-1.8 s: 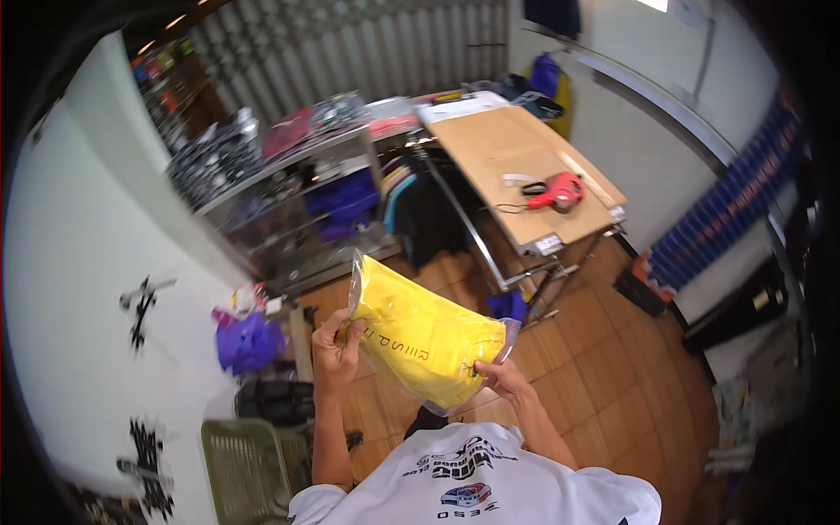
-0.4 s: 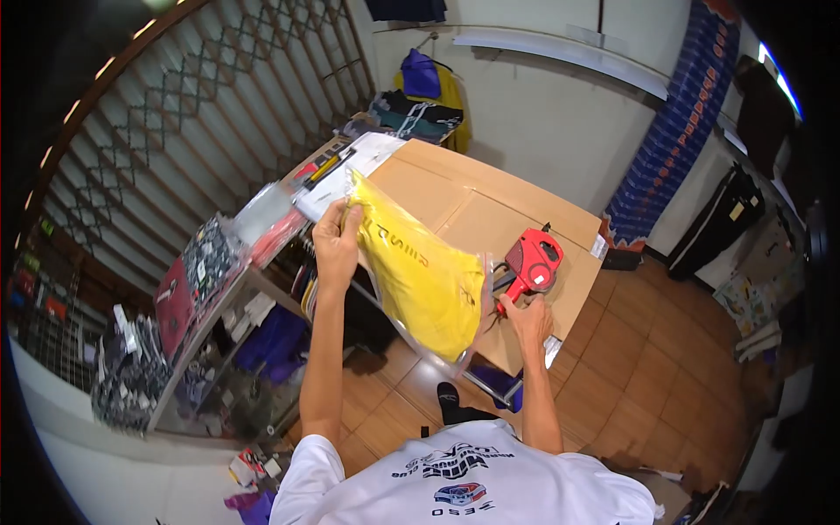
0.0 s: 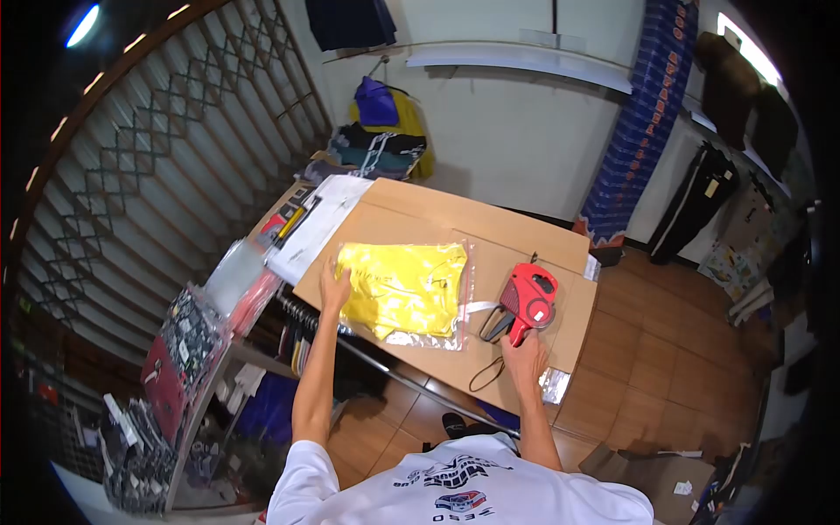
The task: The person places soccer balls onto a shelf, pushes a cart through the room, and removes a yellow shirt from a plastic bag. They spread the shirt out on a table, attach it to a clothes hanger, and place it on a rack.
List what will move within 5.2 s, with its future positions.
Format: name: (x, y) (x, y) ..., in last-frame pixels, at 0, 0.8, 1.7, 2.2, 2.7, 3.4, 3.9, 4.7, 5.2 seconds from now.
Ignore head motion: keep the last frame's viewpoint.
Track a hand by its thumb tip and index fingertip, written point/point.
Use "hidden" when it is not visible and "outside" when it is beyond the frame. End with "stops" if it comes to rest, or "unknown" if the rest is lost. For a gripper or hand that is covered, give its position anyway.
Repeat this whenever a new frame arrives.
yellow T-shirt: (400, 289) (395, 284) (376, 279) (376, 279) (381, 280) (436, 292) (480, 300) (511, 296) (524, 291)
clear plastic bag: (404, 293) (398, 288) (376, 279) (376, 279) (384, 281) (436, 300) (479, 308) (512, 303) (524, 301)
red price label gun: (528, 298) (465, 198) (336, 170) (333, 177) stops
left hand: (347, 270)/(331, 257) (342, 266)/(333, 254) (338, 264)/(335, 257) (337, 263)/(334, 256) (336, 269)/(330, 259) (453, 365)/(439, 339) (501, 382)/(488, 355) (561, 363)/(545, 343) (578, 314)/(574, 312)
right hand: (512, 338)/(527, 337) (512, 256)/(516, 254) (365, 182)/(368, 181) (358, 184)/(362, 178) (376, 214)/(377, 198) (499, 280)/(502, 276) (555, 299)/(561, 290) (580, 289)/(583, 279) (581, 301)/(574, 298)

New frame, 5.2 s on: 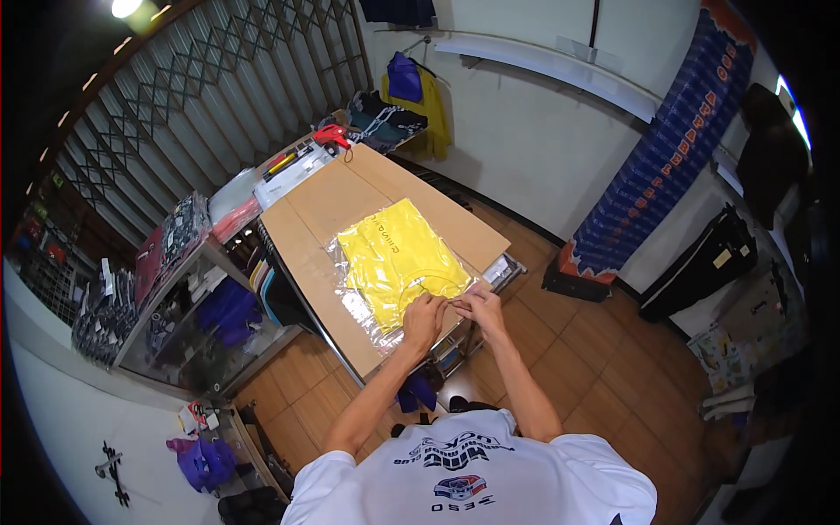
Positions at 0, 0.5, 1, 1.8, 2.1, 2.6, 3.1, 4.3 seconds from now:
yellow T-shirt: (400, 262) (401, 262) (401, 261) (402, 257) (403, 259) (398, 256) (400, 254) (414, 276)
left hand: (445, 304)/(444, 301) (451, 307)/(441, 306) (451, 304)/(441, 306) (429, 298)/(421, 290) (419, 320)/(414, 307) (372, 264)/(362, 250) (391, 272)/(382, 263) (356, 256)/(334, 248)
right hand: (463, 296)/(461, 292) (455, 303)/(457, 300) (458, 298)/(454, 300) (457, 299)/(463, 297) (449, 310)/(459, 299) (452, 309)/(459, 298) (454, 302)/(466, 289) (452, 318)/(447, 310)

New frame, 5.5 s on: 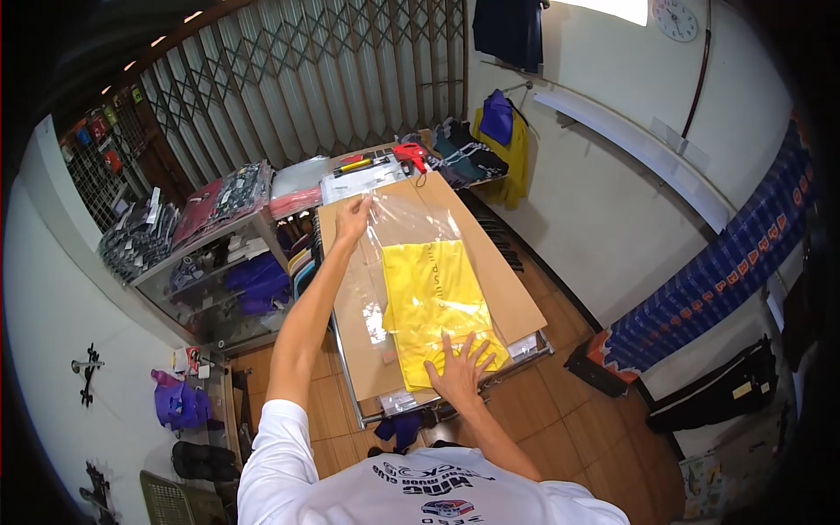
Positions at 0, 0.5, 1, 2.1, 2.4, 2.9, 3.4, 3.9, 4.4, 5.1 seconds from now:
clear plastic bag: (417, 260) (327, 182) (249, 307) (265, 244) (280, 207) (304, 171) (304, 186) (296, 178) (300, 185) (300, 185)
left hand: (368, 200)/(367, 200) (247, 161)/(255, 160) (158, 281)/(163, 284) (211, 207)/(218, 210) (233, 169)/(236, 171) (261, 130)/(264, 132) (278, 150)/(276, 149) (283, 191)/(289, 191) (287, 198)/(297, 190) (289, 328)/(296, 318)
right hand: (428, 363)/(448, 335) (421, 358)/(451, 331) (280, 316)/(289, 306) (290, 194)/(288, 202) (303, 154)/(304, 162) (298, 139)/(309, 132) (288, 185)/(299, 176) (294, 182)/(298, 173) (302, 209)/(307, 202) (308, 301)/(315, 296)

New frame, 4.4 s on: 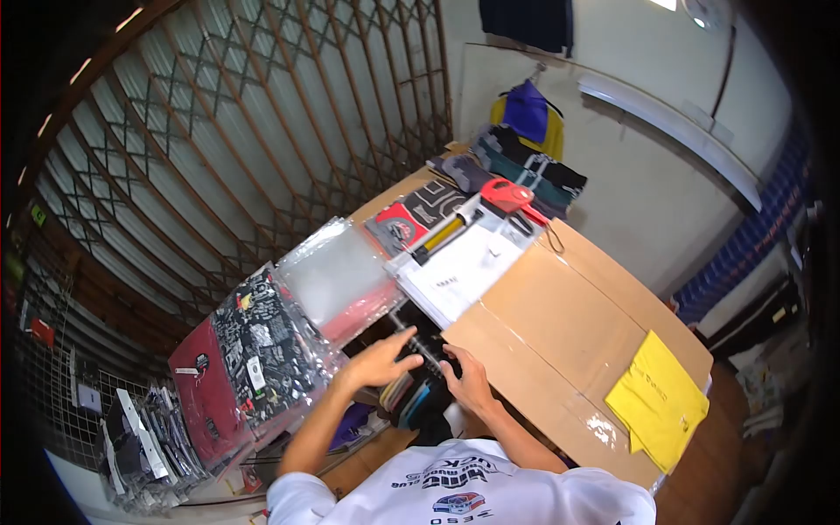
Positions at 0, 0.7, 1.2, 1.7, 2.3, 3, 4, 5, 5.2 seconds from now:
yellow T-shirt: (659, 399) (659, 399) (659, 399) (659, 399) (656, 400) (635, 400) (623, 381) (637, 403) (652, 403)
left hand: (419, 360)/(411, 328) (512, 505)/(498, 485) outside (649, 499)/(648, 489) (682, 466)/(679, 457) (688, 442)/(680, 441) (619, 392)/(611, 386) (674, 410)/(677, 403) (704, 427)/(710, 420)
right hand: (446, 362)/(448, 347) (544, 476)/(546, 465) outside (669, 512)/(668, 503) (718, 435)/(718, 424) (664, 379)/(656, 375) (688, 395)/(684, 391) (690, 383)/(694, 359) (694, 376)/(703, 356)

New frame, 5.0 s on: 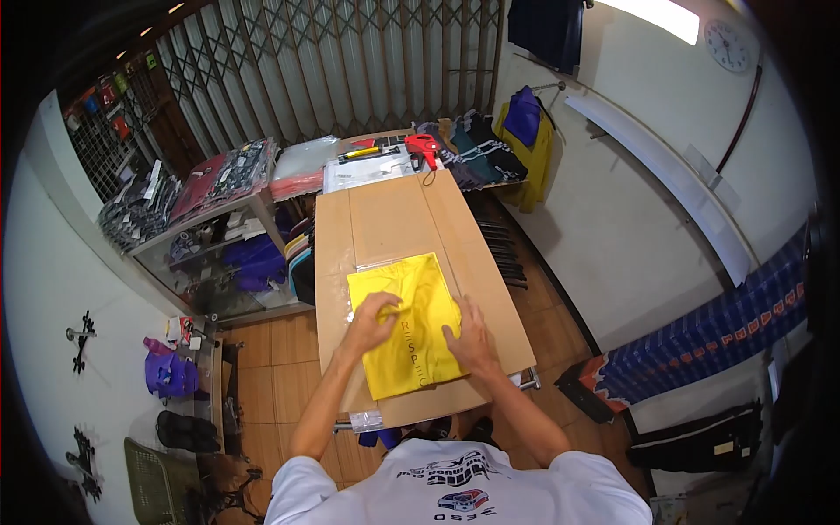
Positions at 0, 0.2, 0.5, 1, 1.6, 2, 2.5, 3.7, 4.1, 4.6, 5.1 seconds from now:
yellow T-shirt: (408, 327) (411, 329) (413, 337) (491, 476) outside outside outside (421, 343) (419, 333) stops
left hand: (392, 313)/(392, 303) (396, 349)/(399, 338) (376, 377)/(375, 371) outside outside outside outside (379, 302)/(359, 282) (375, 275)/(356, 259) (402, 253)/(393, 255) (390, 224)/(381, 226)
right hand: (448, 327)/(459, 297) (456, 320)/(459, 289) (471, 348)/(473, 329) (577, 508)/(588, 497) (684, 501)/(695, 487) (675, 439)/(680, 423) (693, 440)/(689, 438) (434, 291)/(450, 265) unknown

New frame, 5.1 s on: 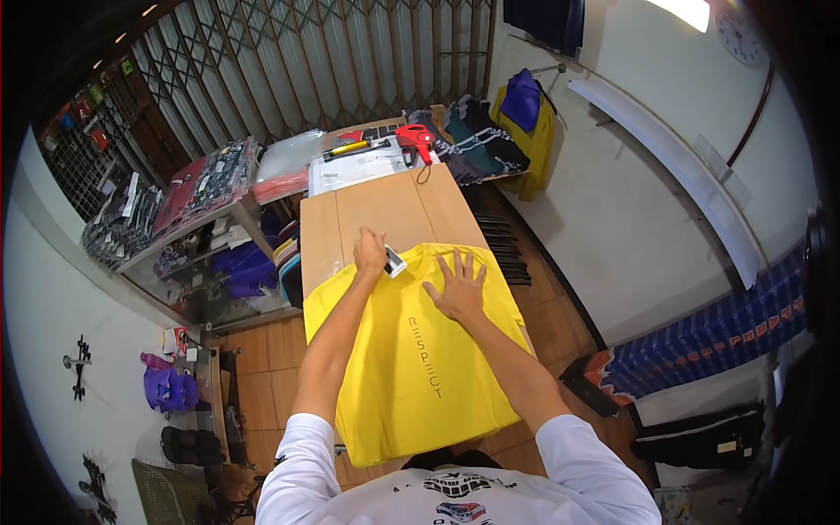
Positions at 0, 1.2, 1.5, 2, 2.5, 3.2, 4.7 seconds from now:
yellow T-shirt: (419, 350) (421, 354) (425, 359) (430, 382) (404, 351) (423, 363) (435, 335)
left hand: (382, 233)/(372, 235) (317, 412)/(293, 405) (351, 463)/(344, 456) (341, 462)/(336, 460) (348, 469)/(342, 467) (347, 456)/(339, 453) (539, 286)/(532, 293)

